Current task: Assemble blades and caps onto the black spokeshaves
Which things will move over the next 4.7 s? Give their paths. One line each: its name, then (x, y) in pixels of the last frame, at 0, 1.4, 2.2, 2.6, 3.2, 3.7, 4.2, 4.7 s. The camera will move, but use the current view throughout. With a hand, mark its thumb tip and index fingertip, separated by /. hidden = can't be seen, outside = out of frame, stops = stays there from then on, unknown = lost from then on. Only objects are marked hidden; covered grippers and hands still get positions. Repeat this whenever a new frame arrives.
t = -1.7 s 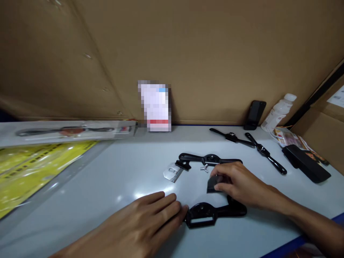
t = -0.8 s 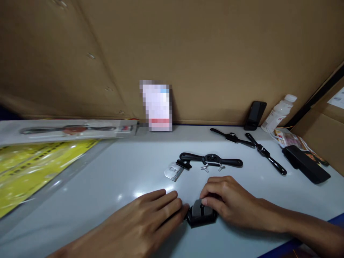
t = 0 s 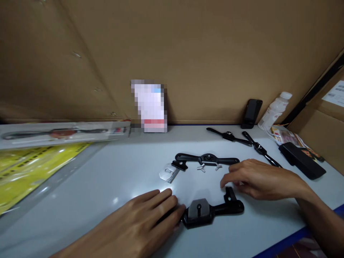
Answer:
black spokeshave cap: (230, 194) (195, 216) stops
silver wing screw: (218, 167) (219, 167) (218, 179) (208, 186) (197, 204) (197, 207) (197, 207) hidden
right hand: (240, 185)/(224, 194) (219, 160)/(217, 166) (219, 180)/(216, 185) (208, 186)/(204, 189) (192, 203)/(193, 208) (196, 204)/(197, 212) (196, 205)/(200, 210) (199, 198)/(202, 207)

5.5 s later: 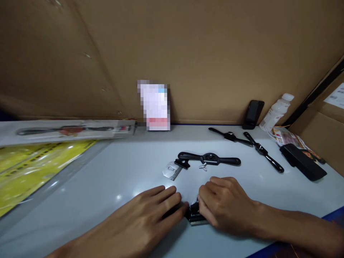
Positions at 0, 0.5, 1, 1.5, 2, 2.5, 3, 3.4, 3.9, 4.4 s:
right hand: (201, 197)/(202, 204) (196, 200)/(199, 205) (199, 194)/(209, 210) (200, 203)/(206, 212) (197, 204)/(201, 208) (201, 205)/(211, 215) (197, 205)/(200, 199) (198, 203)/(205, 205) (196, 201)/(214, 202) (195, 205)/(205, 202)

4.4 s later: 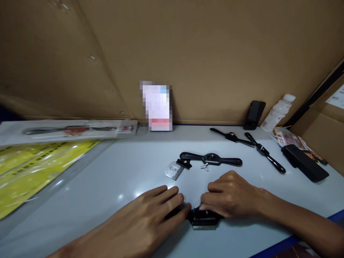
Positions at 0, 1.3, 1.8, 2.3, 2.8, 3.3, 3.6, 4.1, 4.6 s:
right hand: (197, 205)/(207, 202) (200, 203)/(208, 206) (199, 201)/(218, 192) (203, 202)/(206, 203) (199, 204)/(213, 211) (198, 200)/(212, 191) (197, 214)/(209, 194) (198, 209)/(210, 212) (200, 215)/(220, 213)

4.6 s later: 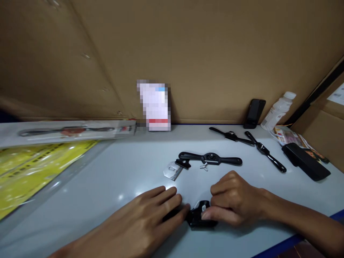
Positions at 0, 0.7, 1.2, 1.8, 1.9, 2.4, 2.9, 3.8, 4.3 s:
black spokeshave body: (203, 218) (203, 216) (198, 214) (198, 213) (197, 212) (196, 216) (193, 215) (194, 214) (196, 215)
silver wing screw: (204, 209) (204, 208) (197, 206) stops
left hand: (177, 214)/(188, 215) (175, 212)/(186, 215) (182, 212)/(193, 204) (180, 212)/(181, 219) (179, 213)/(179, 221) (180, 213)/(179, 223) (183, 214)/(178, 223) (182, 213)/(177, 224) (182, 212)/(181, 221)
right hand: (199, 217)/(219, 214) (201, 196)/(223, 207) (214, 213)/(201, 204) (213, 212)/(211, 206) (213, 212)/(212, 207) (199, 208)/(190, 203) (196, 214)/(214, 218) (199, 216)/(204, 224) (196, 211)/(197, 207)

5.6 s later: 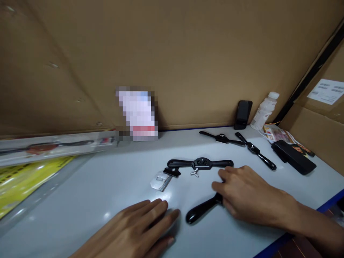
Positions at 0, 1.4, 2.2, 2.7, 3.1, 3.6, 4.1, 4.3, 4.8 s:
black spokeshave body: (221, 196) (245, 169) stops
black spokeshave body: (202, 163) (186, 205) (184, 222) (183, 222) (182, 222) (183, 223) (183, 223) (183, 222) (185, 220)
slotted steel blade: (160, 181) (160, 181) (184, 187) (186, 191) (187, 191) (189, 195) (195, 197) (195, 198) (197, 189)
left hand: (162, 228)/(181, 218) (156, 220)/(178, 206) (166, 224)/(194, 198) (170, 224)/(191, 198) (170, 223)/(190, 196) (171, 225)/(193, 197) (172, 226)/(196, 197) (173, 226)/(196, 197) (168, 224)/(192, 207)
right hand: (225, 192)/(221, 195) (206, 198)/(201, 201) (192, 204)/(182, 185) (193, 204)/(185, 191) (194, 202)/(187, 188) (195, 202)/(184, 193) (199, 202)/(193, 195) (199, 202)/(195, 192) (204, 189)/(199, 194)

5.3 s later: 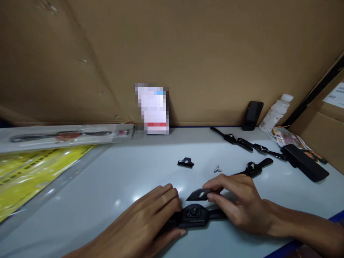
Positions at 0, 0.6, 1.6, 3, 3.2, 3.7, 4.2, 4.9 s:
black spokeshave body: (194, 216) (194, 218) (196, 224) stops
slotted steel blade: (199, 195) (192, 210) (193, 218) stops
black spokeshave cap: (186, 163) (186, 163) (186, 163) (183, 189) (181, 191) (179, 173) (170, 185) (161, 192)
left hand: (182, 223)/(182, 217) (183, 223)/(178, 221) (183, 233)/(186, 224) (175, 190)/(187, 180) (174, 191)/(181, 188) (172, 186)/(181, 168) (169, 187)/(183, 177) (161, 184)/(166, 191)
right hand: (209, 193)/(202, 194) (201, 205)/(193, 213) (198, 213)/(202, 215) (195, 197)/(202, 207) (196, 197)/(201, 207) (197, 198)/(203, 207) (197, 200)/(203, 209) (220, 163)/(220, 174)

